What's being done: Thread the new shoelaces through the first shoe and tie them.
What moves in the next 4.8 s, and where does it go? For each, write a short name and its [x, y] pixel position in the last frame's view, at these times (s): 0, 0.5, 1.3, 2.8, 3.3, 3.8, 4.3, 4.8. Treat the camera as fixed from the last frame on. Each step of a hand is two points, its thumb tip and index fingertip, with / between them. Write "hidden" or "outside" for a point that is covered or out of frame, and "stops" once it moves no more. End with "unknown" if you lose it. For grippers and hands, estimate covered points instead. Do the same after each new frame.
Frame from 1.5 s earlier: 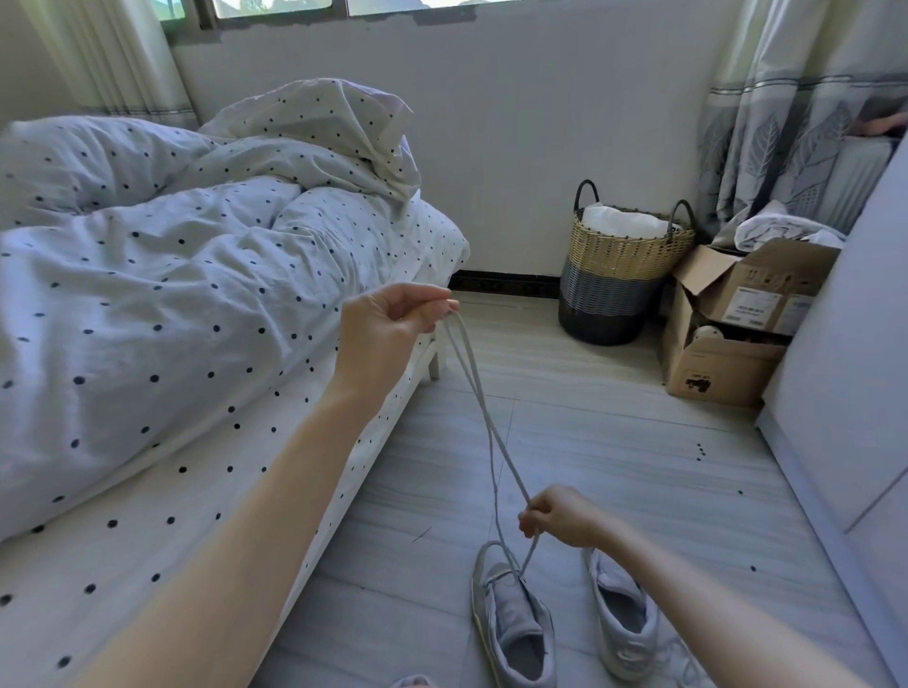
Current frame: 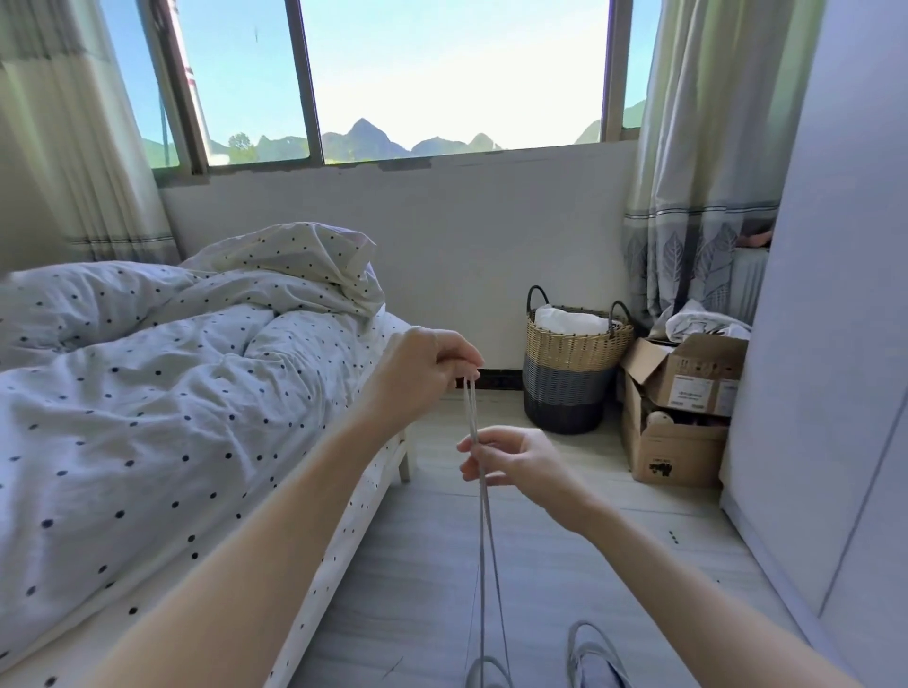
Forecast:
white sneaker: [488, 674] [488, 674] outside outside outside outside stops
white shoelace: [482, 496] [500, 561] outside outside outside outside outside outside
left hand: [472, 365]/[484, 365] [470, 443]/[482, 440] outside outside outside outside outside outside
right hand: [470, 446]/[457, 450] [502, 492]/[492, 497] outside/[501, 682] outside outside outside outside outside

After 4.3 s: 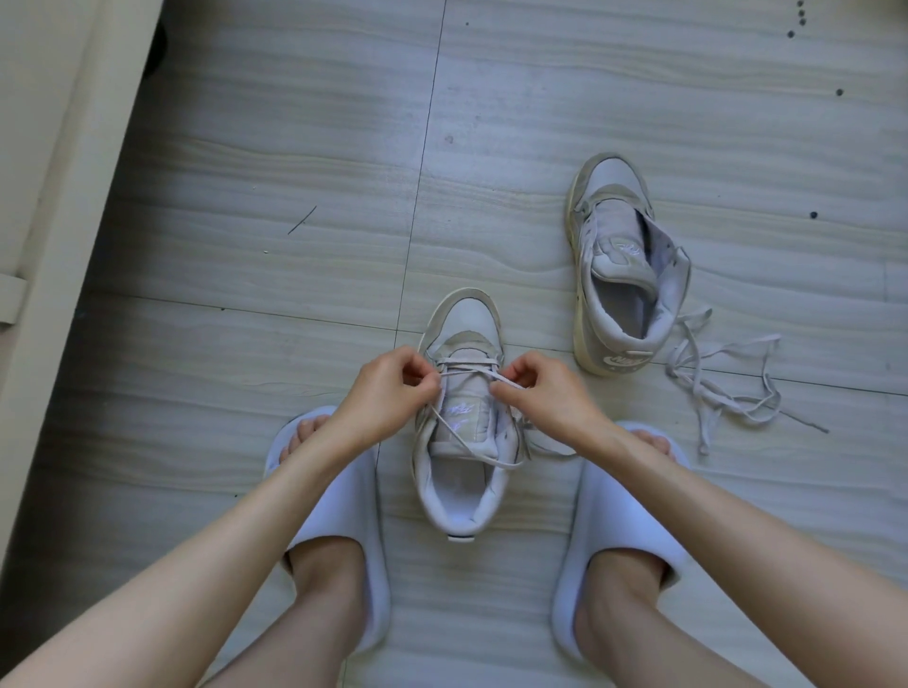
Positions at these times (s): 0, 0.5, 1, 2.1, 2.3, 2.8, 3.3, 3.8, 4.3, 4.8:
white shoelace: [475, 377] [481, 370] [414, 343] [500, 230] [505, 252] [519, 266] [472, 312] stops
left hand: [432, 378]/[432, 382] [410, 361]/[415, 356] [369, 266]/[373, 265] [331, 303]/[342, 308] [315, 330]/[329, 336] [350, 350]/[362, 371] [422, 361]/[398, 370] [409, 361]/[414, 367] [418, 360]/[401, 356] [423, 359]/[406, 355]
right hand: [490, 382]/[500, 386] [543, 327]/[586, 359] [454, 345]/[453, 307] [602, 191]/[593, 165] [625, 201]/[622, 181] [624, 194]/[622, 187] [456, 368]/[446, 366] [445, 379]/[430, 372] [436, 376]/[423, 365] [437, 372]/[421, 363]

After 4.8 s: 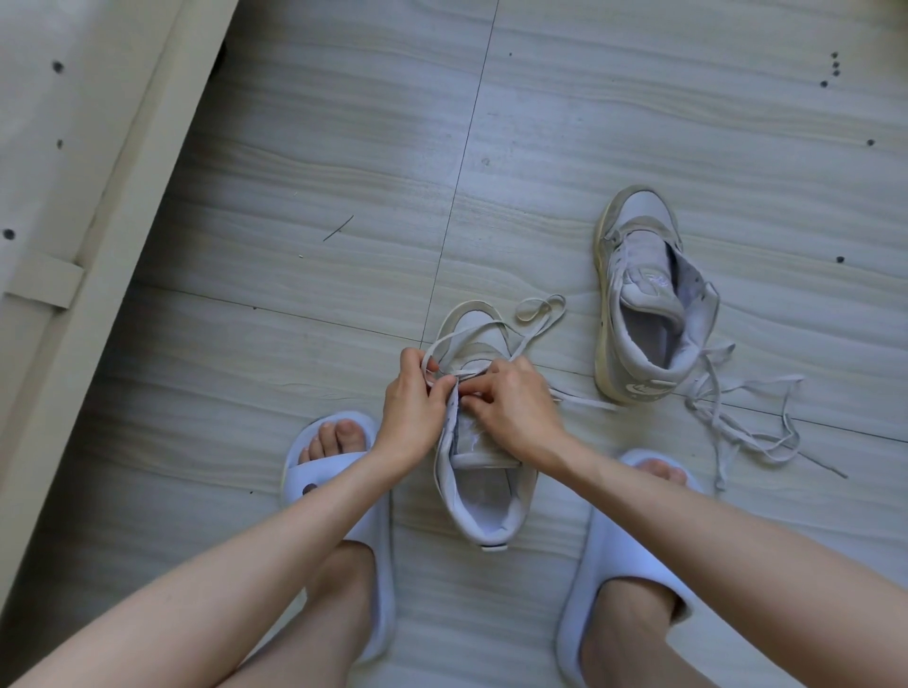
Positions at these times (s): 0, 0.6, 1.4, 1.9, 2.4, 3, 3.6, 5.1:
white sneaker: [481, 431] [486, 432] [509, 427] [509, 427] [509, 427] [509, 427] [509, 427] [500, 419]
white shoelace: [494, 329] [453, 337] [467, 374] [474, 380] [493, 380] [503, 392] [529, 377] [525, 395]
left hand: [448, 372]/[432, 366] [353, 320]/[354, 336] [341, 313]/[334, 341] [365, 346]/[361, 364] [387, 350]/[383, 374] [421, 368]/[404, 394] [441, 356]/[441, 372] [461, 397]/[456, 386]
right hand: [461, 386]/[445, 376] [509, 398]/[511, 399] [572, 358]/[574, 366] [567, 371]/[578, 393] [597, 327]/[614, 353] [563, 376]/[598, 403] [642, 294]/[684, 339] [571, 386]/[562, 385]

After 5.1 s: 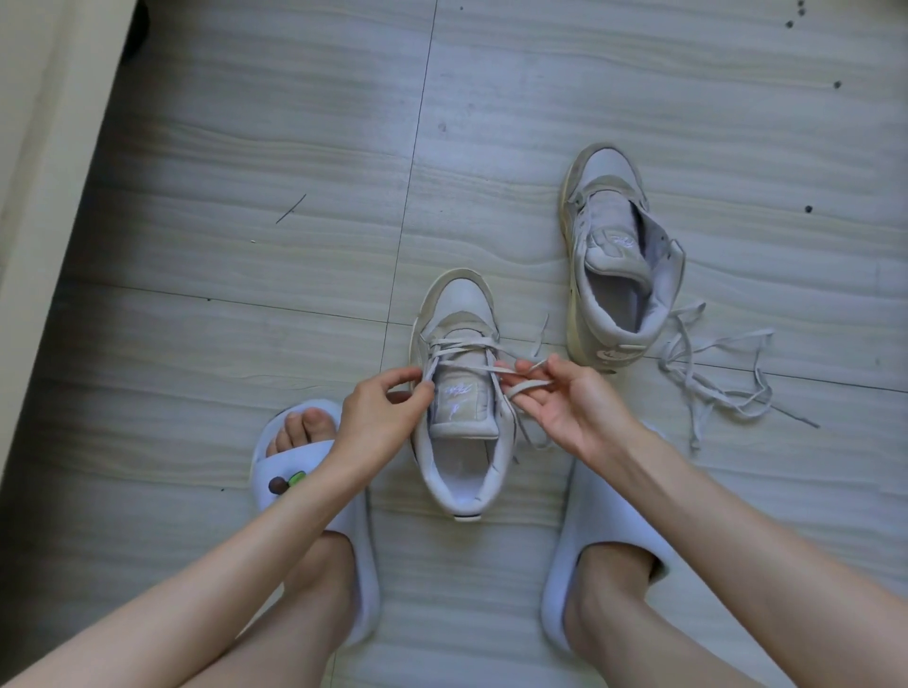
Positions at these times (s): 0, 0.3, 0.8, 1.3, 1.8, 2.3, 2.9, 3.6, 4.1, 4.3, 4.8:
white sneaker: [463, 396] [463, 393] [464, 395] [463, 395] [442, 384] [424, 374] stops
white shoelace: [494, 369] [497, 368] [487, 365] [486, 366] [475, 354] [510, 347] [463, 315] [474, 341] [436, 331] [466, 351] [478, 343]
left hand: [428, 376]/[424, 365] [459, 402]/[439, 359] [437, 389]/[433, 358] [435, 384]/[437, 358] [397, 365]/[415, 365] [457, 339]/[483, 335] [356, 264]/[363, 244] [428, 302]/[437, 303] [256, 250]/[271, 241] [399, 282]/[404, 282] [474, 329]/[487, 335]
right hand: [540, 356]/[531, 357] [530, 374]/[538, 364] [486, 364]/[514, 393] [499, 375]/[518, 383] [491, 362]/[507, 372] [535, 324]/[528, 342] [530, 342]/[526, 370] [508, 361]/[505, 382] [529, 363]/[522, 383] [518, 354]/[508, 376] [502, 354]/[494, 383]

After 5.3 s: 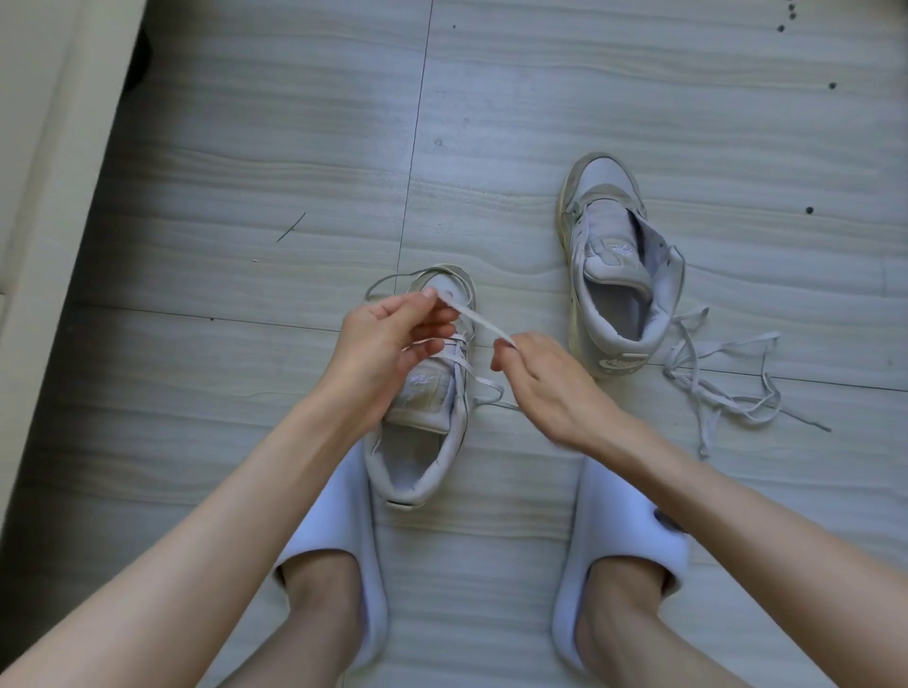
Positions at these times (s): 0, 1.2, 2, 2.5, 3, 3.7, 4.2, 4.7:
white shoelace: [471, 321] [462, 329] [467, 342] [461, 334] [456, 344] [435, 352] [434, 358] [432, 359]
left hand: [434, 293]/[450, 299] [448, 353]/[452, 342] [346, 301]/[341, 308] [348, 293]/[354, 309] [394, 348]/[373, 359] [407, 350]/[381, 359] [328, 352]/[318, 373] [326, 355]/[319, 362]
right hand: [500, 336]/[497, 366] [467, 353]/[469, 361] [570, 288]/[553, 284] [555, 285]/[553, 268] [509, 333]/[507, 338] [439, 376]/[463, 378] [495, 365]/[510, 375] [494, 376]/[496, 387]

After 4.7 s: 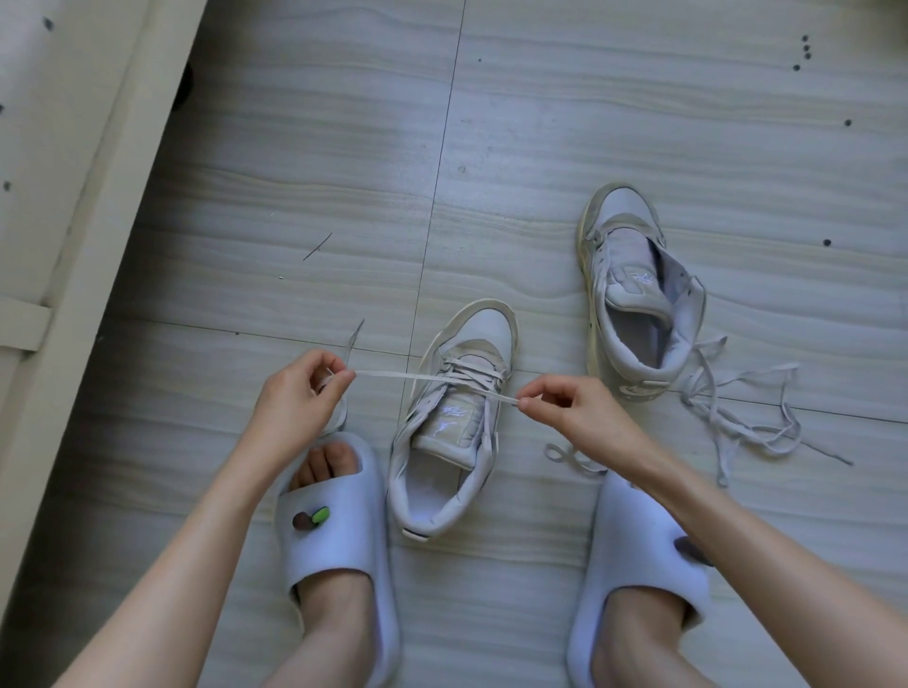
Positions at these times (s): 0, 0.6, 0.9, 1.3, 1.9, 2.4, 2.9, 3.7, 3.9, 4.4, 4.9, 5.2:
white sneaker: [453, 421] [454, 423] [451, 397] [450, 395] [457, 386] stops
white shoelace: [454, 380] [479, 396] [478, 368] [447, 349] [435, 342] [504, 295] [517, 279] [486, 314] [458, 326] [476, 319] [476, 320] [455, 313]
left hand: [349, 373]/[343, 379] [448, 383]/[448, 377] [421, 358]/[417, 359] [416, 349]/[430, 309] [417, 352]/[418, 351] [391, 354]/[385, 371] [358, 366]/[361, 382] [378, 345]/[383, 347] [408, 338]/[406, 340] [432, 345]/[421, 348] [430, 332]/[442, 358] [385, 307]/[393, 321]
right hand: [515, 399]/[517, 410] [508, 423]/[505, 437] [538, 384]/[541, 415] [457, 358]/[461, 324] [451, 303]/[449, 317] [621, 224]/[601, 218] [623, 201]/[614, 185] [572, 245]/[580, 207] [490, 303]/[478, 302] [457, 358]/[446, 349] [448, 357]/[437, 351] [475, 350]/[470, 356]

